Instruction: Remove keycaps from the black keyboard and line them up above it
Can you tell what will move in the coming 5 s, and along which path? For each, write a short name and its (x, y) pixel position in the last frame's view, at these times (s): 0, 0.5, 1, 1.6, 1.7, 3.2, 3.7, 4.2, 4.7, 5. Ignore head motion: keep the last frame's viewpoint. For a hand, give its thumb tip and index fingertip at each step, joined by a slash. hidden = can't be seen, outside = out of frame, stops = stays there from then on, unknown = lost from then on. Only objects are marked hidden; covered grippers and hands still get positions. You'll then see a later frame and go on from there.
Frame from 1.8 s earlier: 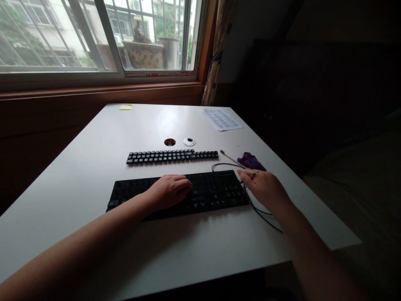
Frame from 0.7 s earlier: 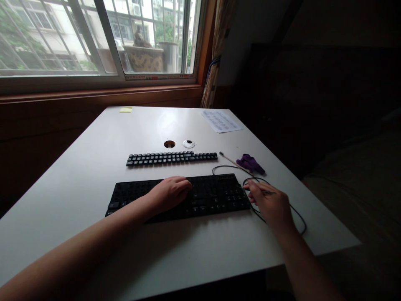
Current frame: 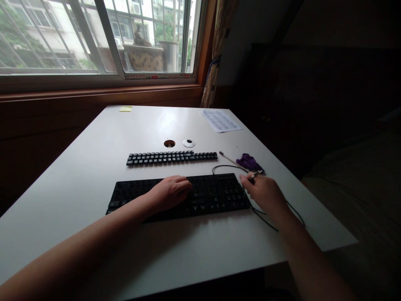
metal wire keycap puller: (252, 177) (244, 168) (231, 173) (201, 178) (201, 178) (196, 186) (195, 189) (203, 180) hidden hidden
long black keycap: (242, 190) (239, 183) (207, 174) (187, 177) (186, 177) (190, 186) (185, 176) (184, 174) (190, 184) (191, 186)
left hand: (186, 191)/(192, 191) (186, 191)/(192, 191) (188, 185)/(190, 185) (187, 183)/(190, 178) (186, 181)/(188, 177) (189, 193)/(193, 190) (186, 182)/(188, 179) (185, 178)/(187, 173) (188, 188)/(192, 184) (189, 188)/(192, 186)
right hand: (240, 176)/(245, 187) (236, 172)/(240, 176) (220, 169)/(218, 174) (202, 179)/(197, 177) (206, 176)/(200, 170) (198, 188)/(197, 191) (197, 188)/(195, 192) (206, 183)/(202, 182) (195, 194)/(190, 180) (196, 193)/(190, 181)

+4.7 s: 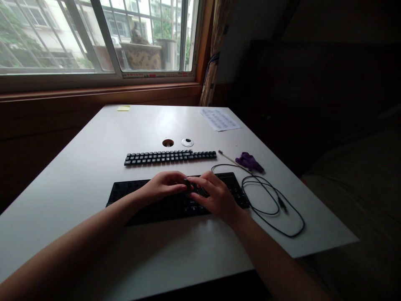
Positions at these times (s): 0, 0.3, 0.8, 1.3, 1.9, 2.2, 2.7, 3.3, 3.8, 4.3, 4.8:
long black keycap: (188, 184) (189, 185) (211, 165) (222, 157) (220, 158) stops
left hand: (187, 188)/(190, 183) (187, 188)/(191, 186) (188, 185)/(193, 186) (187, 186)/(192, 188) (188, 188)/(192, 190) stops
right hand: (193, 194)/(188, 180) (194, 193)/(188, 181) (214, 171)/(211, 159) (224, 161)/(222, 155) (224, 161)/(219, 154) stops

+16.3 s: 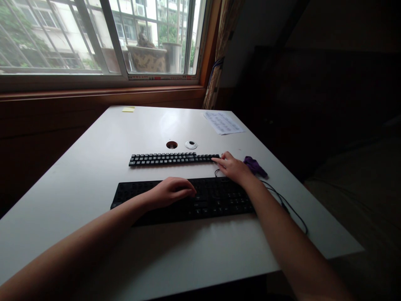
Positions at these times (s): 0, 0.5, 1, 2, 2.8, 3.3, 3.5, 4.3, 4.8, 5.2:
right hand: (219, 166)/(213, 159) (219, 165)/(213, 157) (218, 161)/(212, 155) (213, 165)/(208, 157) (211, 165)/(206, 157) (205, 165)/(201, 157) (205, 166)/(201, 158) (204, 166)/(198, 158) (204, 166)/(198, 158) (197, 167)/(193, 158)

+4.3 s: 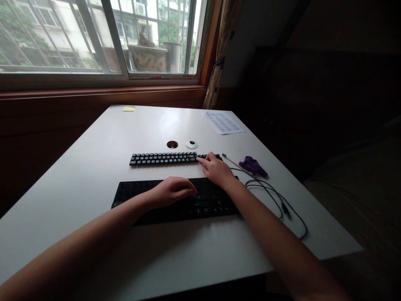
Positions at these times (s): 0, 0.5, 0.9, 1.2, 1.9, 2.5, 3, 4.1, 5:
right hand: (204, 166)/(198, 158) (204, 166)/(198, 158) (198, 166)/(193, 158) (197, 167)/(193, 159) (199, 166)/(195, 157) (234, 160)/(229, 155) (225, 163)/(222, 157) stops

